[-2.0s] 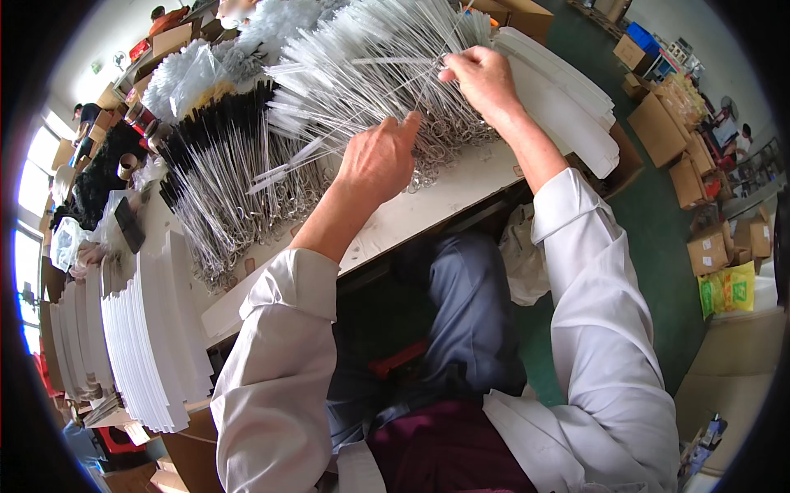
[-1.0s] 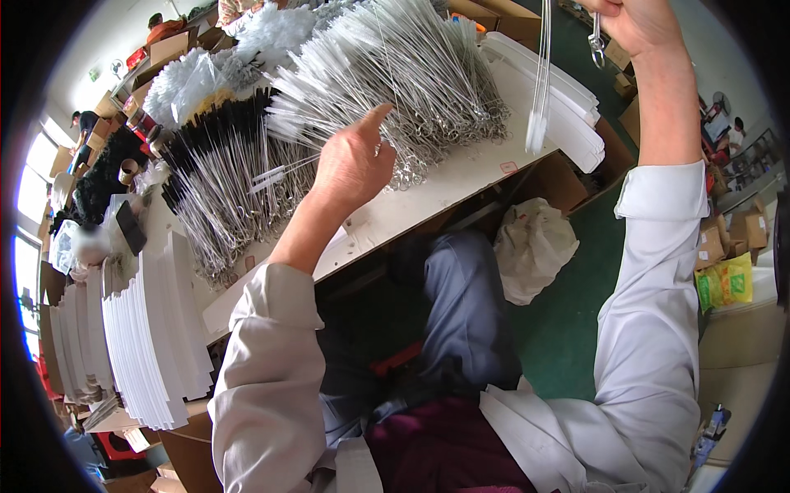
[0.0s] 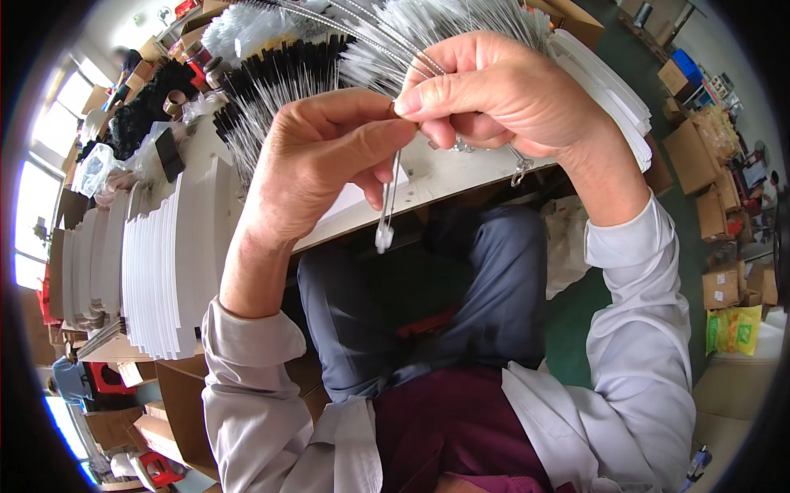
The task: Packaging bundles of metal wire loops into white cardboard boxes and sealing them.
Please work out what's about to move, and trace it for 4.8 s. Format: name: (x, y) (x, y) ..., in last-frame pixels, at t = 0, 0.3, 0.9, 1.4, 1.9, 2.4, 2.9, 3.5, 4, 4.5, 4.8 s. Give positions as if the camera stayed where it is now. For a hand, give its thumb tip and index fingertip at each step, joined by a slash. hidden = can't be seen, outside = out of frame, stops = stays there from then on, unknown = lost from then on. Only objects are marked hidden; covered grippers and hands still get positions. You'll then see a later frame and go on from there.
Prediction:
bundle of wire brushes with looped ends: (394, 179) (390, 189) (384, 210) (383, 233) (392, 240) (373, 261) (401, 239) (415, 226) (368, 299) stops
long white cardboard box: (349, 197) (349, 197) (349, 197) (349, 197) (349, 197) (349, 197) (349, 197) (234, 188) (189, 267) (203, 278) (213, 268)
left hand: (401, 123)/(413, 127) (371, 131)/(382, 133) (301, 140)/(319, 144) (296, 167)/(304, 169) (328, 224)/(324, 200) (379, 253)/(387, 259) (323, 237)/(290, 205) (266, 237)/(258, 236) (200, 228)/(218, 208) (234, 244)/(254, 226) (221, 246)/(243, 231)
right hand: (405, 97)/(409, 117) (399, 99)/(394, 134) (409, 226)/(395, 257) (421, 259)/(406, 282) (425, 259)/(412, 288) (413, 279)/(408, 311) (410, 255)/(399, 256) (421, 242)/(405, 248) (382, 306)/(380, 315) (379, 301)/(384, 320) (375, 297)/(378, 318)

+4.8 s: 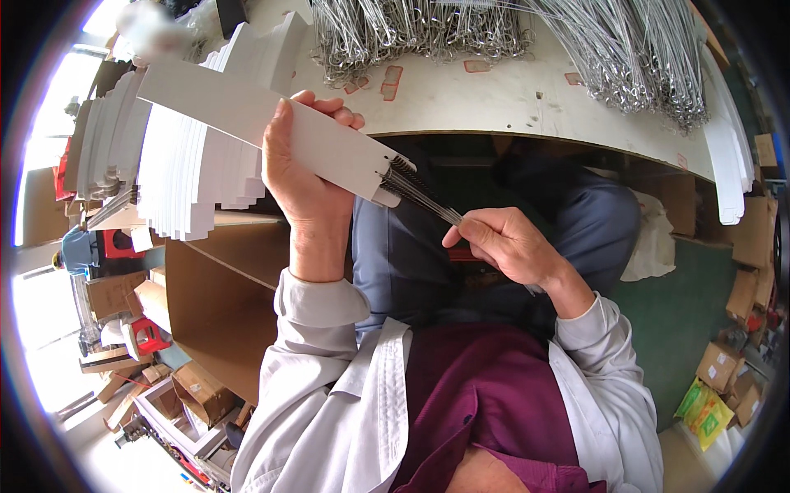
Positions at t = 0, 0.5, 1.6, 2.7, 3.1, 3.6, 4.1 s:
bundle of wire brushes with looped ends: (449, 216) (447, 220) (450, 196) (480, 225) (493, 239) (475, 242) (459, 246)
long white cardboard box: (265, 121) (256, 125) (312, 152) (383, 233) (424, 255) (453, 269) (444, 266)
left hand: (277, 107)/(312, 94) (261, 113)/(300, 96) (320, 137)/(364, 133) (405, 256)/(413, 203) (428, 274)/(417, 254) (457, 302)/(449, 241) (443, 282)/(440, 226)
right hand: (459, 222)/(448, 245) (459, 226)/(448, 255) (466, 232)/(473, 198) (459, 242)/(476, 220) (485, 216)/(488, 211) (467, 222)/(453, 234) (473, 245)/(467, 227)

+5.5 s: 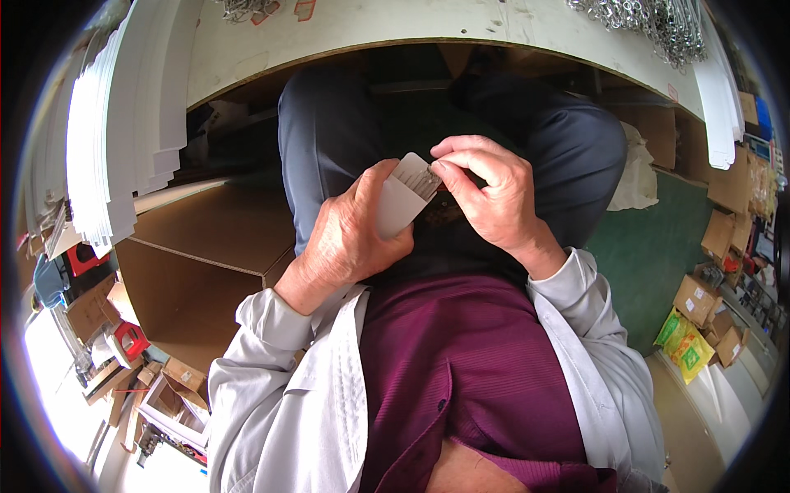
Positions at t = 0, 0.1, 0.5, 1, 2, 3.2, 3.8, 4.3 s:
left hand: (401, 223)/(394, 161) (402, 225)/(394, 160) (401, 222)/(394, 161) (402, 228)/(397, 164) (407, 225)/(390, 169) (407, 223)/(389, 175) (409, 225)/(395, 182) (411, 226)/(397, 182)
right hand: (435, 169)/(438, 165) (432, 175)/(437, 170) (420, 183)/(424, 176) (432, 192)/(421, 180) (413, 198)/(405, 190) (413, 185)/(416, 192) (418, 189)/(422, 198) (417, 198)/(417, 196)

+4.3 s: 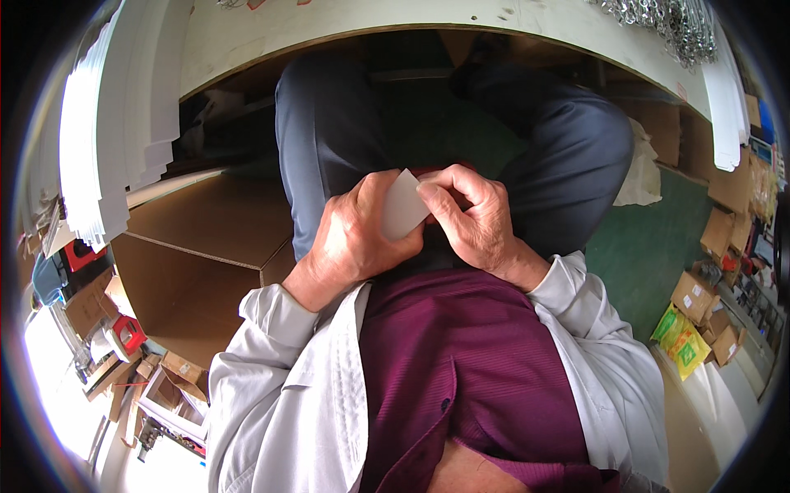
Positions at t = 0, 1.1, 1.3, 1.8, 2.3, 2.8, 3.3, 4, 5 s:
long white cardboard box: (400, 212) (382, 214) (371, 211) (271, 213) (51, 183) (60, 159) hidden hidden hidden
long white cardboard box: hidden hidden hidden hidden hidden hidden hidden (707, 80) (707, 134)
left hand: (412, 218)/(398, 173) (411, 215)/(386, 172) (403, 214)/(377, 165) (291, 234)/(279, 215) (68, 185)/(63, 187) (71, 172)/(70, 167) (182, 99)/(174, 68) (304, 52)/(298, 31) (318, 49)/(310, 21)
right hand: (419, 190)/(420, 188) (403, 209)/(392, 168) (415, 181)/(402, 145) (425, 94)/(409, 57) (480, 5)/outside (474, 10)/(471, 2) (640, 51)/(644, 47) (706, 129)/(723, 130) (680, 182)/(692, 189)

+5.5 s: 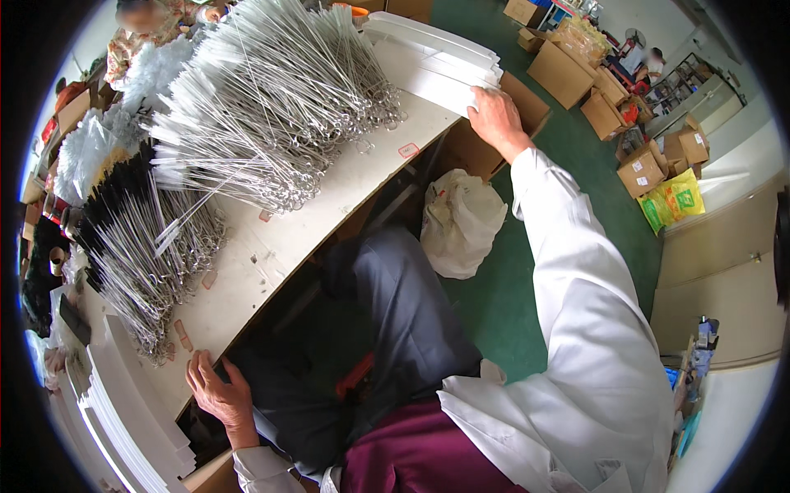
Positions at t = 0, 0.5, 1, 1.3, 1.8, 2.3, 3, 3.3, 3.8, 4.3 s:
long white cardboard box: (430, 84) (440, 94) (441, 97) (449, 98) (496, 125) (312, 222) (244, 352) (246, 367) (253, 394) (253, 381)
left hand: (218, 361)/(202, 350) (218, 365)/(199, 350) (216, 364)/(198, 349) (216, 363)/(198, 350) (218, 361)/(199, 348) (278, 374)/(256, 353) (273, 351)/(245, 306) (277, 357)/(250, 320) (288, 371)/(262, 338) (281, 363)/(256, 332)
right hand: (471, 111)/(477, 98) (480, 126)/(489, 104) (481, 134)/(489, 108) (492, 129)/(497, 106) (534, 178)/(547, 157) (421, 272)/(423, 223) (311, 314)/(285, 289) (309, 329)/(296, 298) (295, 343)/(297, 339) (303, 345)/(278, 310)

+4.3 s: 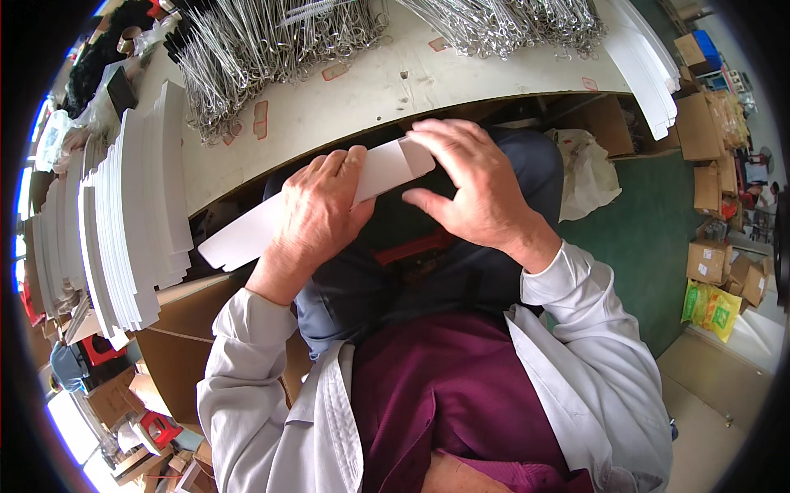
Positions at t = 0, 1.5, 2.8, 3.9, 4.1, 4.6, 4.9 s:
long white cardboard box: (318, 202) (314, 130) (352, 153) (369, 221) (371, 228) (373, 239) (375, 242)
left hand: (364, 197)/(362, 148) (333, 155)/(313, 101) (309, 203)/(290, 161) (384, 235)/(361, 185) (394, 243)/(373, 189) (394, 241)/(371, 210) (396, 244)/(360, 200)
right hand: (412, 187)/(413, 135) (393, 130)/(370, 86) (448, 124)/(431, 100) (385, 218)/(383, 218) (384, 221)/(387, 229) (380, 231)/(383, 205) (387, 218)/(382, 224)

